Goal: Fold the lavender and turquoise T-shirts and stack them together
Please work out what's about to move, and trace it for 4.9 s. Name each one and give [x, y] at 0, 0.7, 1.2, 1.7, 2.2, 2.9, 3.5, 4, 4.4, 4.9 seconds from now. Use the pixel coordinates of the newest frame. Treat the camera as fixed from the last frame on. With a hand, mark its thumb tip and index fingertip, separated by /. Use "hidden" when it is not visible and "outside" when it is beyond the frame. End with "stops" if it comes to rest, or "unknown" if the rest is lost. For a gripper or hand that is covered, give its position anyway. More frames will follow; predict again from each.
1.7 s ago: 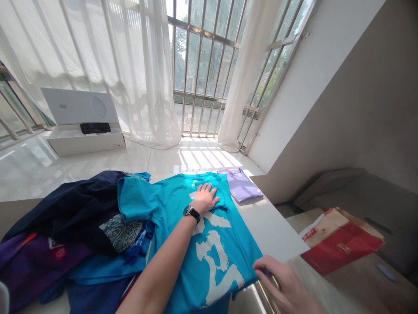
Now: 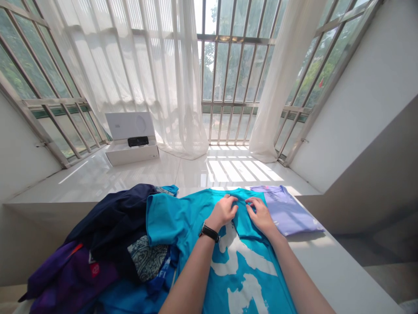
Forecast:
turquoise T-shirt with white print: [227, 253] [226, 248] [227, 246] [227, 247] [225, 251] [226, 252] [226, 253] [226, 254] [226, 256] [231, 267]
left hand: [236, 206]/[240, 200] [238, 213]/[238, 195] [239, 210]/[239, 198] [246, 218]/[243, 201] [230, 205]/[227, 189] [171, 196]/[165, 193] [160, 207]/[160, 199] unknown
right hand: [247, 205]/[245, 202] [250, 198]/[246, 196] [253, 193]/[250, 192] [240, 199]/[239, 194] [240, 198]/[240, 192] [240, 198]/[241, 192] [240, 198]/[241, 193] [240, 198]/[241, 193] [241, 198]/[241, 192] [208, 219]/[204, 208]

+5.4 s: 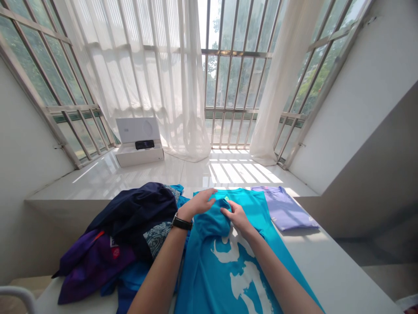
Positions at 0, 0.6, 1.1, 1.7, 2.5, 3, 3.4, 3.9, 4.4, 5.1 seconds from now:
left hand: [214, 199]/[219, 192] [202, 197]/[202, 195] [196, 192]/[196, 194] [199, 195]/[197, 195] [220, 203]/[223, 196] [215, 195]/[217, 194] [215, 205]/[214, 193] [208, 201]/[206, 197] [209, 200]/[208, 197] [225, 215]/[226, 209]

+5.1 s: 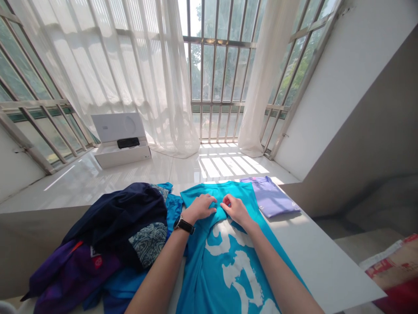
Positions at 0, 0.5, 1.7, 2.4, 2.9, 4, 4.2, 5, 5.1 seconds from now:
left hand: [215, 209]/[216, 204] [216, 213]/[217, 204] [219, 220]/[218, 204] [221, 219]/[218, 205] [225, 231]/[220, 221] [218, 220]/[220, 214] [214, 222]/[221, 213] [219, 217]/[219, 211] [217, 216]/[220, 210]
right hand: [222, 203]/[223, 204] [222, 212]/[226, 211] [226, 208]/[227, 209] [225, 214]/[227, 213] stops

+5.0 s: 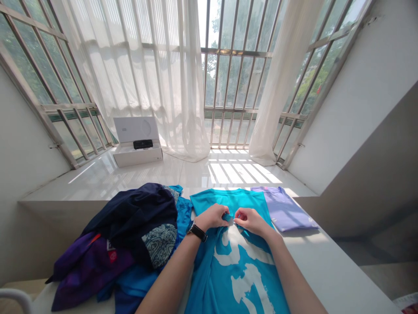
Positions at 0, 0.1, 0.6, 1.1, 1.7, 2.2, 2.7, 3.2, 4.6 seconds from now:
left hand: [228, 225]/[229, 218] [227, 224]/[229, 217] [224, 217]/[231, 213] [232, 219]/[232, 215] [236, 229]/[232, 218] [236, 229]/[234, 216] [234, 222]/[233, 215] [203, 200]/[205, 197] [203, 192]/[207, 189]
right hand: [235, 220]/[237, 222] [235, 220]/[237, 222] [235, 219]/[236, 221] [235, 215]/[236, 219] [237, 215]/[237, 219] [238, 218]/[237, 219] [235, 217]/[237, 220] [232, 222]/[234, 222] [220, 219]/[219, 206]

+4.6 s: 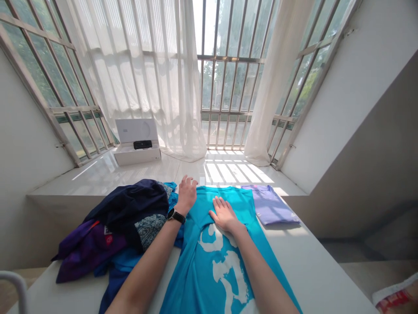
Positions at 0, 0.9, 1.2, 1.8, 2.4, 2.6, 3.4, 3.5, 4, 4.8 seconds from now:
turquoise T-shirt with white print: [225, 249] [226, 280] [224, 276] [226, 278] [228, 272] [228, 268] [226, 265] [223, 265] stops
left hand: [193, 189]/[198, 186] outside/[172, 296] outside/[183, 299] [193, 242]/[196, 240] [199, 227]/[196, 230] [200, 225]/[198, 227] [204, 219]/[200, 222] [202, 220]/[200, 222] [202, 222]/[200, 223] [204, 222]/[204, 212]
right hand: [208, 213]/[208, 201] [204, 217]/[204, 222] outside unknown

